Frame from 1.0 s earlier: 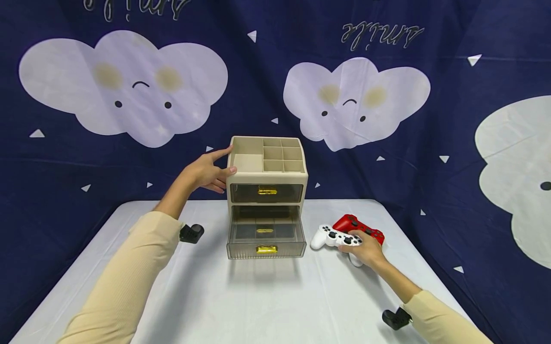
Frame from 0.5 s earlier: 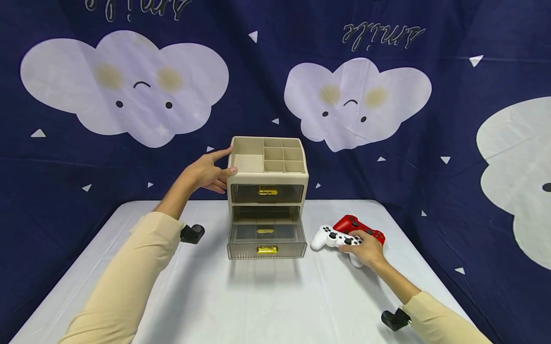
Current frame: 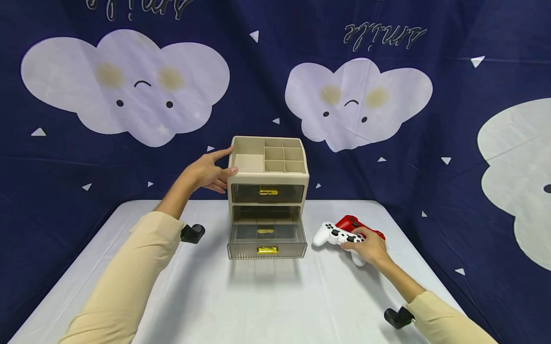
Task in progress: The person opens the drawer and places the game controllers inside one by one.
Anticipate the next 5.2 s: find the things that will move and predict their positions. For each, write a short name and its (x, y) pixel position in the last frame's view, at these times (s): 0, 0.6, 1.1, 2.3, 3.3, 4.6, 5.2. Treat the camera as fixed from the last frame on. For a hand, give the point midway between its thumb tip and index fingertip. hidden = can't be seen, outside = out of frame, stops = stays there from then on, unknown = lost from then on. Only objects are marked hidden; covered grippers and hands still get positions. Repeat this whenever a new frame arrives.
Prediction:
white game controller: (341, 238) (342, 225) (337, 216) (293, 212) (267, 217) (266, 222) (267, 223)
right hand: (348, 241) (348, 226) (344, 216) (300, 212) (275, 217) (273, 222) (274, 225)

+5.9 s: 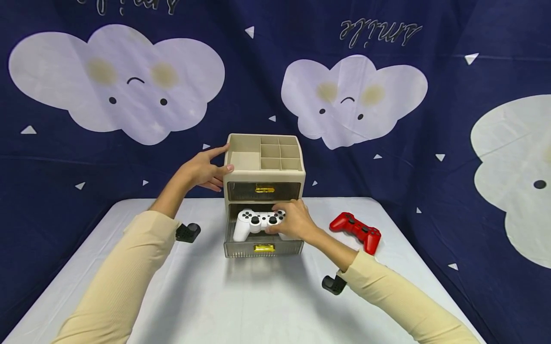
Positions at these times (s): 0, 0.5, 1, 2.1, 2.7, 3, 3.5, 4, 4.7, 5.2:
translucent drawer with gold handle: (263, 244) (263, 244) (263, 244) (263, 243) (264, 236) (264, 231) (264, 225) (264, 222) (263, 215) (263, 211)
right hand: (270, 221) (275, 220) (286, 226) (294, 227) (293, 223) (293, 219) (294, 212) (293, 211) stops

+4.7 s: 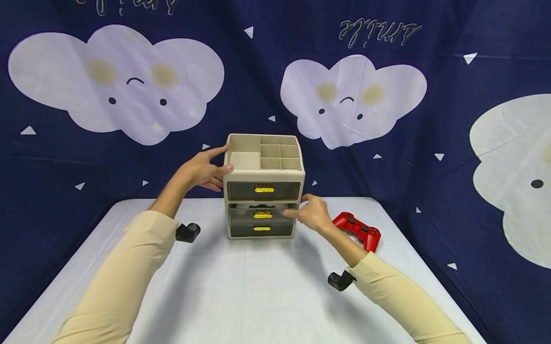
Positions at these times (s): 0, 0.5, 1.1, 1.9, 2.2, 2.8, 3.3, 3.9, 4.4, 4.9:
translucent drawer with gold handle: (262, 229) (262, 229) (262, 229) (262, 229) (262, 229) (262, 229) (262, 229) (262, 229) (262, 236) (262, 247)
right hand: (291, 208) (293, 206) (292, 207) (293, 206) (294, 207) (283, 222) (270, 229) (266, 230) (267, 241) (269, 255)

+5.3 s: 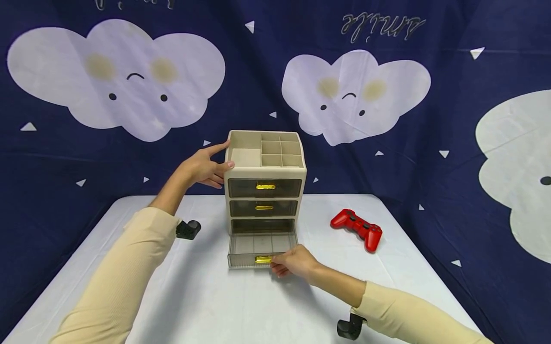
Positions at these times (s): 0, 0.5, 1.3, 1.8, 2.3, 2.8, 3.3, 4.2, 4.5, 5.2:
red game controller: (357, 226) (357, 226) (357, 226) (357, 226) (357, 226) (357, 226) (355, 225) (353, 224) (352, 220) (340, 217)
right hand: (271, 264) (273, 267) (309, 217) (338, 207) (357, 210) (371, 221) (368, 225) (364, 228) (363, 224) (346, 218)

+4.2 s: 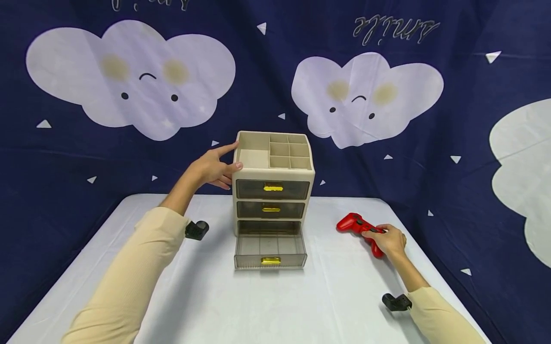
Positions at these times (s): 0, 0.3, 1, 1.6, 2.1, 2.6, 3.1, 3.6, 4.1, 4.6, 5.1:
red game controller: (362, 228) (361, 224) (350, 221) (324, 224) (301, 227) (280, 230) (271, 232) (269, 236) (271, 241) (272, 241) (272, 236)
right hand: (372, 232) (371, 228) (354, 222) (328, 223) (306, 226) (285, 230) (276, 231) (273, 237) (275, 242) (281, 236) (296, 243)

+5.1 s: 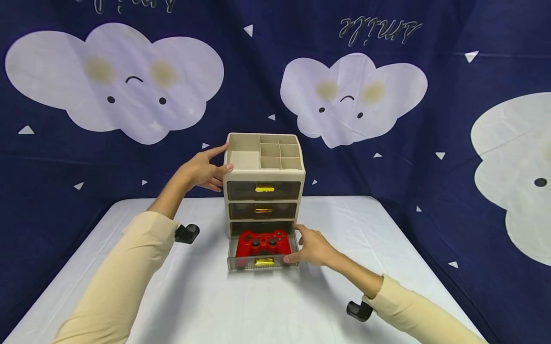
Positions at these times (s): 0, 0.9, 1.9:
translucent drawer with gold handle: (263, 258) (263, 252) (262, 233)
right hand: (289, 243) (290, 244) (289, 227)

